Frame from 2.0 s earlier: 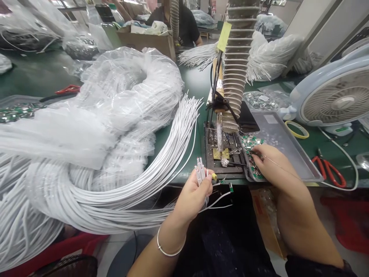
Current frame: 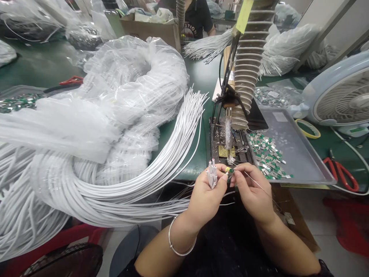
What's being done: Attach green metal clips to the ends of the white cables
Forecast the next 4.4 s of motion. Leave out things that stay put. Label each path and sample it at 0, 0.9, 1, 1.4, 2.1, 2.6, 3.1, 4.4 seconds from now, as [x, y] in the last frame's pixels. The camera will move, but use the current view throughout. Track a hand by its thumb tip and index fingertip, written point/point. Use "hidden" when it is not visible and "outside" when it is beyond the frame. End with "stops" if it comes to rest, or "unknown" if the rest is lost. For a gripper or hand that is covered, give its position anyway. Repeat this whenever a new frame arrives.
bunch of white cables: [212, 175] [209, 169] [209, 168] [210, 163] [212, 160] [212, 159] [211, 164] [211, 158]
green metal clip: [231, 172] [229, 168] [229, 167] [231, 163] [233, 159] stops
left hand: [232, 175]/[226, 182] [223, 171]/[221, 179] [224, 170]/[222, 178] [226, 167]/[223, 172] [228, 163]/[225, 167] [228, 162]/[224, 168] [228, 166]/[225, 167] [229, 163]/[224, 166]
right hand: [236, 173]/[234, 175] [248, 181]/[247, 167] [248, 182]/[251, 169] [242, 176]/[236, 170] [241, 172]/[235, 166] [240, 172]/[235, 166] [241, 176]/[235, 170] [240, 172]/[234, 166]

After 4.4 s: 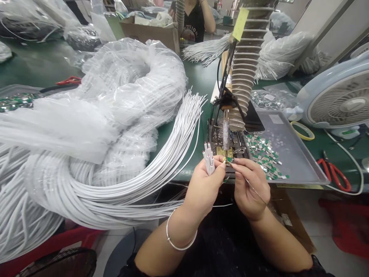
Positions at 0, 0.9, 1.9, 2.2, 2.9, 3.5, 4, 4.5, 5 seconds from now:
bunch of white cables: [209, 159] [209, 170] [212, 164] [212, 161] [211, 159] [211, 163] [212, 182] [210, 176] [207, 171]
thin solder wire: [249, 183] [249, 188] [253, 181] [252, 179] [250, 176] [250, 179] [251, 192] [286, 168] [277, 156]
green metal clip: [229, 160] [227, 176] [227, 162] [226, 160] [225, 157] [224, 159] [234, 183] hidden hidden
left hand: [226, 164]/[222, 167] [225, 175]/[222, 180] [226, 170]/[225, 173] [224, 168]/[224, 170] [224, 165]/[223, 166] [223, 167]/[222, 168] [222, 180]/[225, 192] [226, 189]/[217, 186] [218, 180]/[219, 177]
right hand: [237, 173]/[232, 166] [234, 175]/[229, 176] [241, 175]/[235, 171] [239, 173]/[233, 168] [237, 169]/[231, 165] [237, 172]/[230, 168] [239, 184]/[231, 179] [269, 160]/[261, 157] [260, 155]/[256, 154]

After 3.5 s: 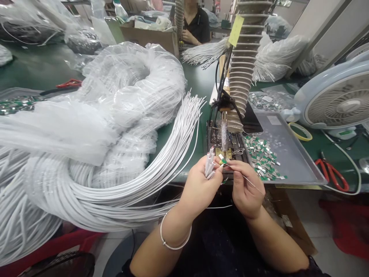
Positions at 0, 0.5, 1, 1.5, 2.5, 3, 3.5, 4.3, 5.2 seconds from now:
bunch of white cables: [210, 164] [211, 184] [209, 177] [206, 172] [206, 174] [208, 175] [208, 176] [207, 168] [206, 163]
thin solder wire: [248, 180] [250, 192] [284, 169] [275, 157] [277, 176] [251, 182] [247, 182] [250, 186] [248, 189]
green metal clip: [223, 160] [233, 184] hidden hidden hidden hidden hidden hidden hidden
green metal clip: hidden hidden hidden hidden [253, 168] [228, 173] [225, 174] [226, 168] [227, 165]
left hand: [222, 168]/[221, 169] [221, 181]/[224, 193] [224, 190]/[216, 187] [217, 181]/[218, 178] [219, 174]/[215, 176] [223, 174]/[222, 177] [223, 175]/[219, 184] [226, 171]/[221, 171] [225, 169]/[220, 170]
right hand: [236, 173]/[229, 169] [238, 185]/[230, 180] [267, 161]/[259, 158] [259, 156]/[255, 155] [259, 166]/[255, 167] [234, 176]/[229, 174] [231, 175]/[226, 175] [240, 182]/[235, 175] [236, 178]/[230, 173]

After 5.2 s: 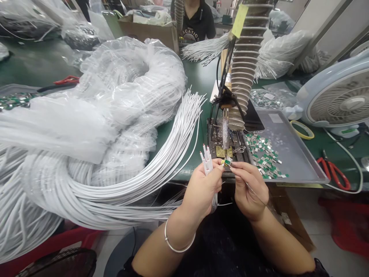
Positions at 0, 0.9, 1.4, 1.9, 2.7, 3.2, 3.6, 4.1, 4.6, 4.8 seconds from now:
bunch of white cables: [207, 162] [208, 156] [208, 157] [211, 164] [212, 168] [211, 161] [211, 158] [211, 157] [210, 161] [211, 164]
thin solder wire: [250, 187] [249, 184] [248, 183] [251, 182] [247, 185] [251, 177] [251, 175] [251, 177] [249, 178] [249, 181]
green metal clip: [228, 163] [229, 159] [229, 159] [229, 166] [228, 168] [224, 160] [225, 157] [225, 156] [224, 158] [225, 162]
left hand: [226, 167]/[221, 168] [228, 164]/[222, 164] [228, 163]/[221, 165] [229, 170]/[224, 173] [228, 174]/[225, 180] [225, 168]/[222, 171] [225, 164]/[223, 166] [223, 163]/[222, 165] [223, 166]/[220, 168] [224, 169]/[222, 172]

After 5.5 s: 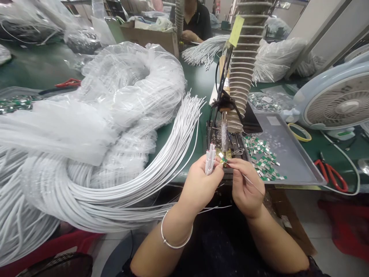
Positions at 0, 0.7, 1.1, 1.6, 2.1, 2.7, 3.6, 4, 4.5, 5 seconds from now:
bunch of white cables: [210, 160] [210, 160] [212, 167] [209, 187] [209, 178] [210, 173] [205, 171] [209, 172] stops
thin solder wire: [248, 179] [249, 179] [249, 183] [258, 193] [277, 168] [278, 164] [266, 184] [253, 180] [249, 181] [248, 182]
green metal clip: hidden hidden hidden hidden hidden [260, 155] [239, 173] [228, 171] stops
left hand: [223, 165]/[221, 168] [223, 165]/[221, 168] [225, 172]/[222, 174] [218, 183]/[224, 187] [222, 189]/[217, 188] [216, 184]/[220, 181] [216, 171]/[218, 176] [224, 175]/[223, 174] [226, 177]/[223, 174] [226, 178]/[224, 176]
right hand: [235, 172]/[227, 168] [236, 171]/[228, 167] [237, 175]/[229, 172] [246, 185]/[238, 179] [257, 161]/[253, 159] [266, 158]/[259, 155] [244, 176]/[242, 175] [233, 173]/[231, 173] [231, 174]/[229, 175] [231, 175]/[227, 174]

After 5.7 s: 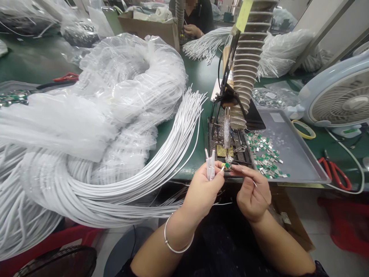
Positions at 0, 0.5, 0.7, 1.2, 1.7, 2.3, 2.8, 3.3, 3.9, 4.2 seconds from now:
bunch of white cables: [210, 165] [211, 161] [212, 159] [212, 158] [211, 161] [212, 158] [211, 158] [214, 165] stops
green metal clip: [228, 165] [229, 161] [230, 159] [230, 158] [229, 161] [230, 159] [230, 158] [231, 167] [229, 169] [228, 164]
left hand: [227, 171]/[223, 171] [226, 166]/[224, 166] [225, 165]/[223, 164] [226, 164]/[225, 162] [226, 166]/[224, 165] [225, 166]/[223, 170] [225, 165]/[223, 169] [226, 172]/[225, 177] stops
right hand: [245, 179]/[241, 170] [239, 173]/[232, 169] [238, 171]/[231, 167] [238, 170]/[231, 165] [239, 172]/[233, 166] [240, 173]/[232, 167] [240, 174]/[232, 167] [240, 172]/[233, 166] [236, 172]/[229, 168] [240, 172]/[238, 161]

